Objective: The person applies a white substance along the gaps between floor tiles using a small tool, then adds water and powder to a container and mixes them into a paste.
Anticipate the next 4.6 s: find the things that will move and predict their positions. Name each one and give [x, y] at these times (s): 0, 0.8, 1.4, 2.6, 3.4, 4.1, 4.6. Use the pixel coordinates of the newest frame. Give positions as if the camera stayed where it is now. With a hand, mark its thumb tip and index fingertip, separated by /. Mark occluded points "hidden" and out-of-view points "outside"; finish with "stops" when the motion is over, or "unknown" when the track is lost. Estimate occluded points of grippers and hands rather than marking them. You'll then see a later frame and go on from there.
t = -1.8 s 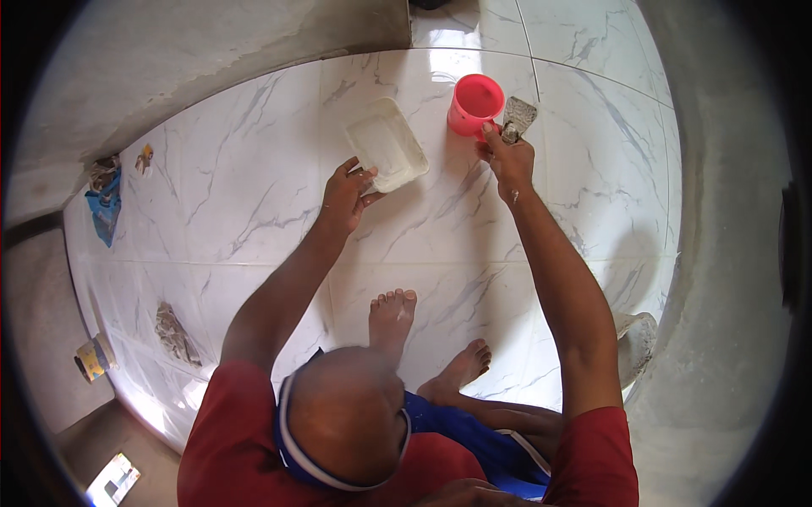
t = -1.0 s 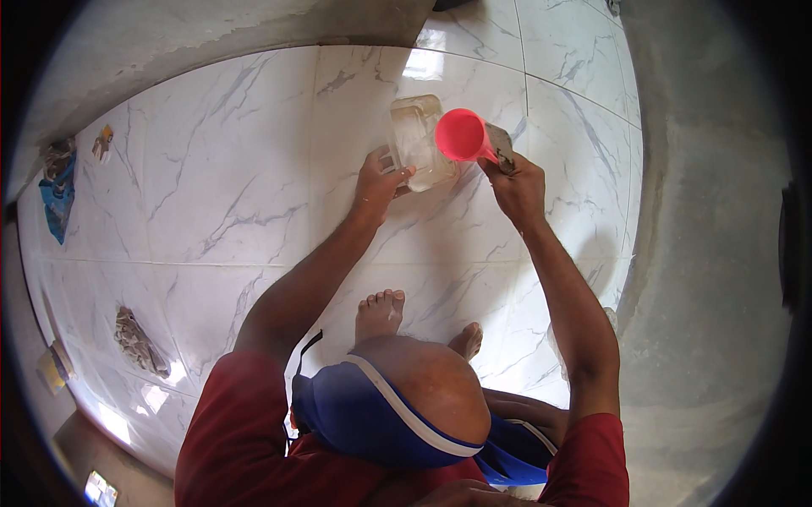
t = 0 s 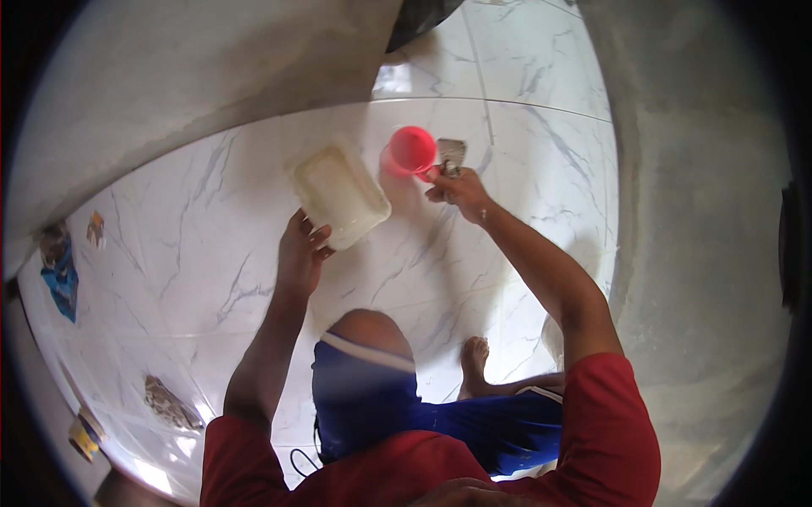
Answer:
white rectangular plastic container: [339, 194] [451, 72] [446, 57] [436, 46] stops
small putty knife: [452, 158] [432, 50] outside [468, 37] outside outside [461, 27]
left hand: [326, 229]/[316, 207] [451, 96]/[419, 88] [452, 78]/[420, 75] [442, 65]/[417, 66] [439, 67]/[411, 65] [437, 64]/[411, 61] [440, 60]/[417, 60]
right hand: [430, 172]/[429, 177] outside [413, 7]/[425, 8] [490, 50]/[489, 37] outside outside [487, 40]/[481, 26]

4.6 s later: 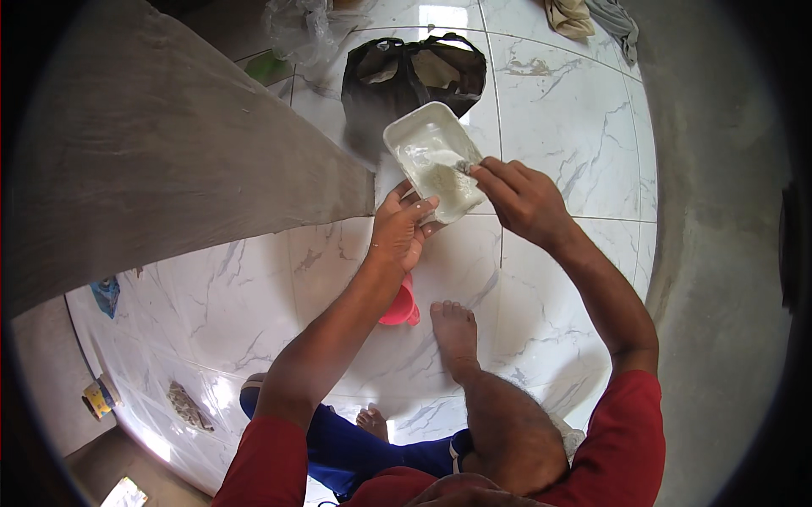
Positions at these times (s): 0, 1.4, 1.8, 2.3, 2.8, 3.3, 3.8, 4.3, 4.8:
white rectangular plastic container: [436, 162] [437, 163] [442, 161] [443, 161] [441, 165] [440, 162] [450, 158] [484, 235] [543, 374]
small putty knife: [457, 165] [460, 68] [471, 117] [475, 128] [458, 80] [459, 80] [478, 116] [504, 263] [553, 405]
left hand: [434, 198]/[419, 180] [431, 200]/[416, 180] [436, 196]/[419, 178] [435, 198]/[422, 177] [433, 201]/[417, 182] [433, 199]/[419, 178] [437, 196]/[426, 176] [461, 276]/[455, 238] [513, 400]/[518, 356]
right hand: [491, 181]/[481, 166] [483, 67]/[480, 73] [505, 122]/[501, 119] [500, 141]/[500, 126] [465, 77]/[467, 77] [479, 83]/[477, 87] [508, 120]/[507, 116] [539, 279]/[535, 268] [557, 418]/[566, 418]

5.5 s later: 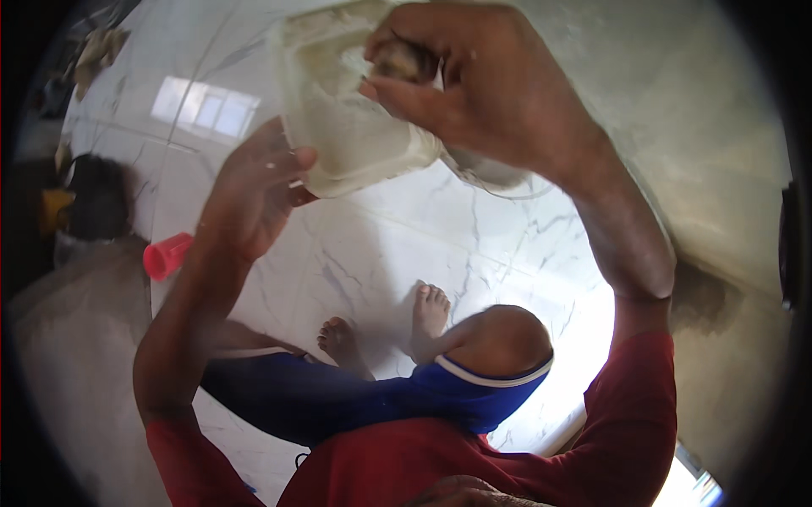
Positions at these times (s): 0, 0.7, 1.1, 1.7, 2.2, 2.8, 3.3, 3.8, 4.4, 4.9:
white rectangular plastic container: [358, 99] [607, 175] [564, 251] [500, 240] [496, 243] [516, 250] [523, 250] [519, 257] [522, 263] [527, 259]
small putty knife: [387, 66] [637, 179] [584, 260] [519, 251] [522, 258] [530, 262] [544, 260] [540, 258] stops
left hand: [311, 146]/[322, 119] [590, 178]/[579, 165] [547, 258]/[545, 249] [482, 255]/[482, 237] [478, 258]/[479, 239] [499, 261]/[497, 242] [506, 261]/[503, 243] [501, 265]/[500, 251] [503, 269]/[504, 254] [509, 265]/[509, 247]
right hand: [392, 91]/[410, 63] [642, 185]/[648, 181] [585, 263]/[596, 259] [510, 269]/[521, 268] [510, 278]/[521, 278] [528, 271]/[539, 272] [544, 270]/[557, 268] [535, 271]/[547, 270] [530, 268]/[546, 265] [534, 268]/[547, 262]

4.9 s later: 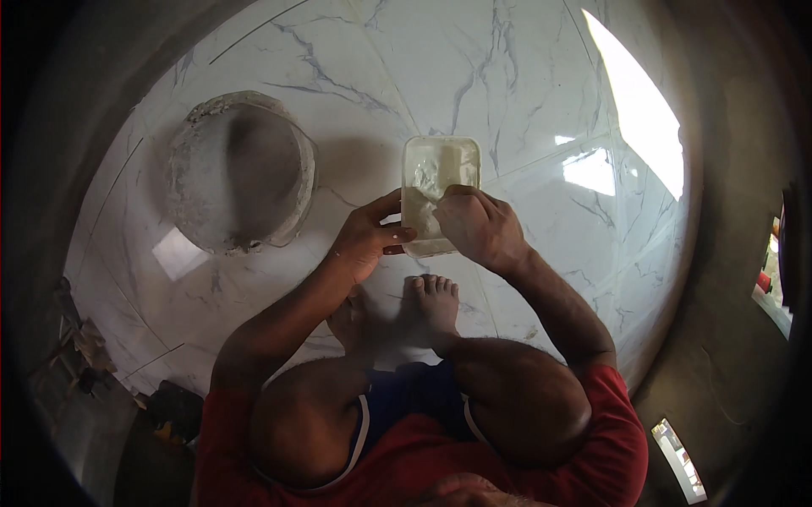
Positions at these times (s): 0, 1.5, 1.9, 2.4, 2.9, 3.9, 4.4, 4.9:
white rectangular plastic container: [440, 195] [749, 307] [754, 251] [748, 207] [742, 148] [641, 64] [638, 54] [610, 42]
small putty knife: [433, 204] hidden hidden hidden hidden hidden hidden [623, 51]
left hand: [414, 237]/[413, 198] [736, 411]/[719, 312] [765, 310]/[739, 256] [760, 261]/[737, 211] [762, 188]/[729, 141] [656, 92]/[626, 72] [649, 80]/[623, 59] [611, 64]/[590, 46]

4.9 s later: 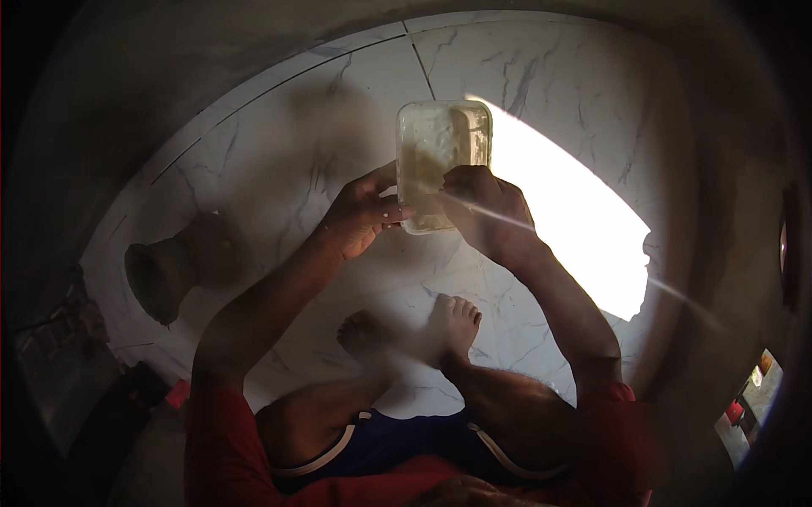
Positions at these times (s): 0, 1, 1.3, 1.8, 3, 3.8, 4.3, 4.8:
white rectangular plastic container: [444, 165] [448, 190] [444, 189] [440, 184] [434, 175] stops
small putty knife: [439, 186] [442, 202] [447, 200] [440, 180] [443, 236] [440, 230] [433, 230] [442, 198]
left hand: [408, 212]/[415, 174] [415, 235]/[424, 192] [410, 233]/[419, 191] [408, 227]/[418, 189] [408, 216]/[414, 179] stops
right hand: [447, 209]/[445, 190] [450, 194]/[456, 166] [444, 202]/[448, 173] [459, 197]/[466, 177] [452, 252]/[455, 237] [455, 245]/[457, 233] [448, 238]/[451, 229] [456, 210]/[461, 200]

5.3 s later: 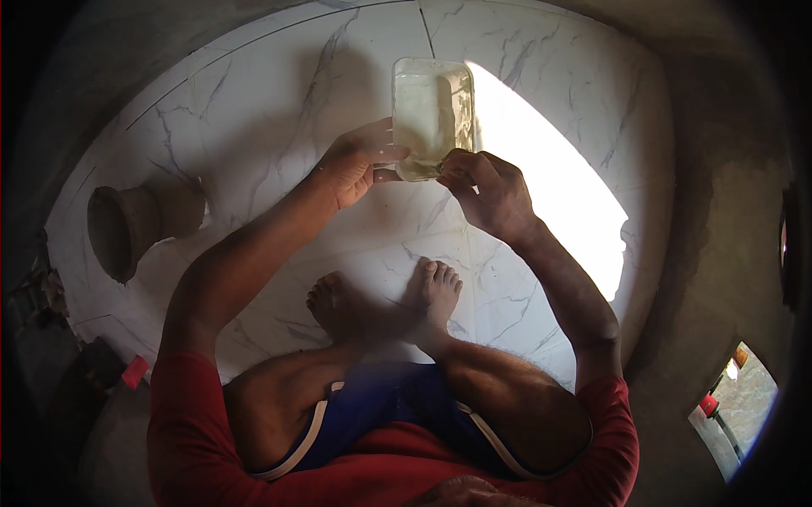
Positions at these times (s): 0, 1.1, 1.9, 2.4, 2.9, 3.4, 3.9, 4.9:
small putty knife: [434, 166] [451, 170] [446, 162] [480, 130] [496, 107] [469, 133] [514, 115] [475, 101]
right hand: [447, 179]/[454, 163] [465, 180]/[476, 161] [453, 165]/[459, 150] [516, 111]/[515, 115] [538, 104]/[533, 104] [501, 138]/[507, 129] [543, 134]/[545, 126] [499, 116]/[504, 108]

